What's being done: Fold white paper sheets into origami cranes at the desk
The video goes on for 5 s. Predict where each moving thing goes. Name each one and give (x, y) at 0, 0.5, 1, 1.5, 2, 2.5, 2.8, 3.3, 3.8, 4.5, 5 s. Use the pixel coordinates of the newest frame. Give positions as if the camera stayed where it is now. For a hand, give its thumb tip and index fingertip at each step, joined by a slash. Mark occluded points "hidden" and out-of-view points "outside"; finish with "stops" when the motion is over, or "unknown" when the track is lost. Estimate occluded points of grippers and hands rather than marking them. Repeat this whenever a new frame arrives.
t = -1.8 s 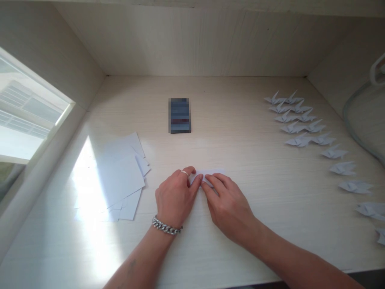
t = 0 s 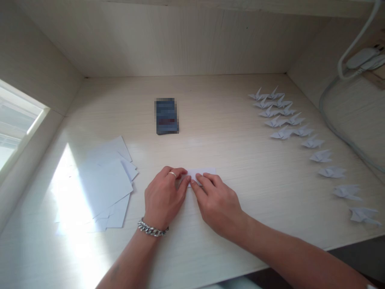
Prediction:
folded white paper sheet: (193, 176) (192, 177) (192, 180) (194, 186) (202, 192) (202, 190) (203, 200) (197, 197) (198, 201) (193, 191) (192, 189)
left hand: (187, 176)/(186, 174) (187, 181)/(185, 174) (186, 186)/(185, 177) (188, 191)/(185, 180) (192, 189)/(190, 184) (191, 180)/(190, 178) (194, 195)/(190, 174) (191, 183)/(186, 182) (192, 182)/(189, 190) (186, 174)/(182, 183) (185, 172)/(181, 181)
right hand: (199, 192)/(191, 180) (200, 194)/(192, 182) (199, 188)/(199, 182) (200, 191)/(205, 180) (202, 189)/(201, 189) (196, 175)/(195, 179) (191, 186)/(188, 184) (191, 179)/(196, 185) (191, 178)/(200, 187) (187, 187)/(190, 186) (185, 190)/(194, 191)

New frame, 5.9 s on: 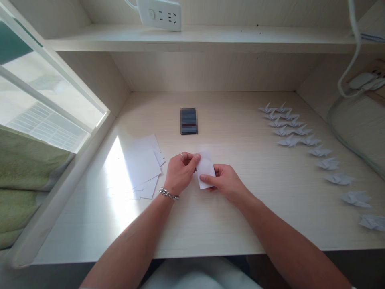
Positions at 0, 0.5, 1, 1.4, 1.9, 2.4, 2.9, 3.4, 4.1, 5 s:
folded white paper sheet: (206, 169) (210, 175) (210, 176) (213, 179) (207, 171) (203, 166) (200, 162) (206, 164) (207, 180) (202, 171)
left hand: (201, 155)/(198, 164) (206, 159)/(201, 168) (206, 159)/(201, 167) (209, 161)/(204, 170) (202, 156)/(198, 164) (198, 152)/(195, 159) (193, 149)/(190, 155) (194, 152)/(192, 157) (206, 165)/(200, 168) (197, 160)/(192, 162)
right hand: (199, 176)/(202, 177) (205, 167)/(205, 174) (204, 167)/(205, 174) (214, 157)/(212, 167) (208, 161)/(208, 169) (206, 164)/(211, 175) (208, 165)/(214, 179) (213, 163)/(215, 167) (210, 170)/(209, 174) (214, 167)/(212, 169)

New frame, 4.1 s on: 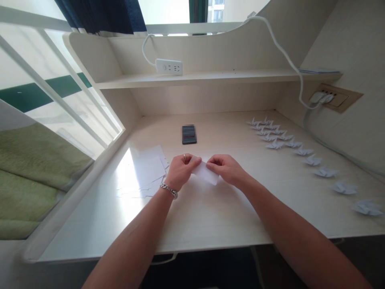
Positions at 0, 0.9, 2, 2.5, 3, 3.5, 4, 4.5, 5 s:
folded white paper sheet: (205, 173) (201, 167) (206, 169) (195, 172) (193, 174) stops
left hand: (203, 158)/(199, 163) (196, 156)/(192, 160) (191, 163)/(192, 167) (198, 165)/(197, 166) (200, 164)/(199, 163) (199, 163)/(200, 163) (198, 165)/(199, 167) stops
right hand: (207, 164)/(207, 169) (211, 163)/(210, 166) (211, 158)/(212, 162) (204, 167)/(204, 167) (203, 164)/(201, 164) (204, 163)/(201, 160) (204, 165)/(203, 161) (204, 161)/(201, 162) (202, 163)/(199, 164)

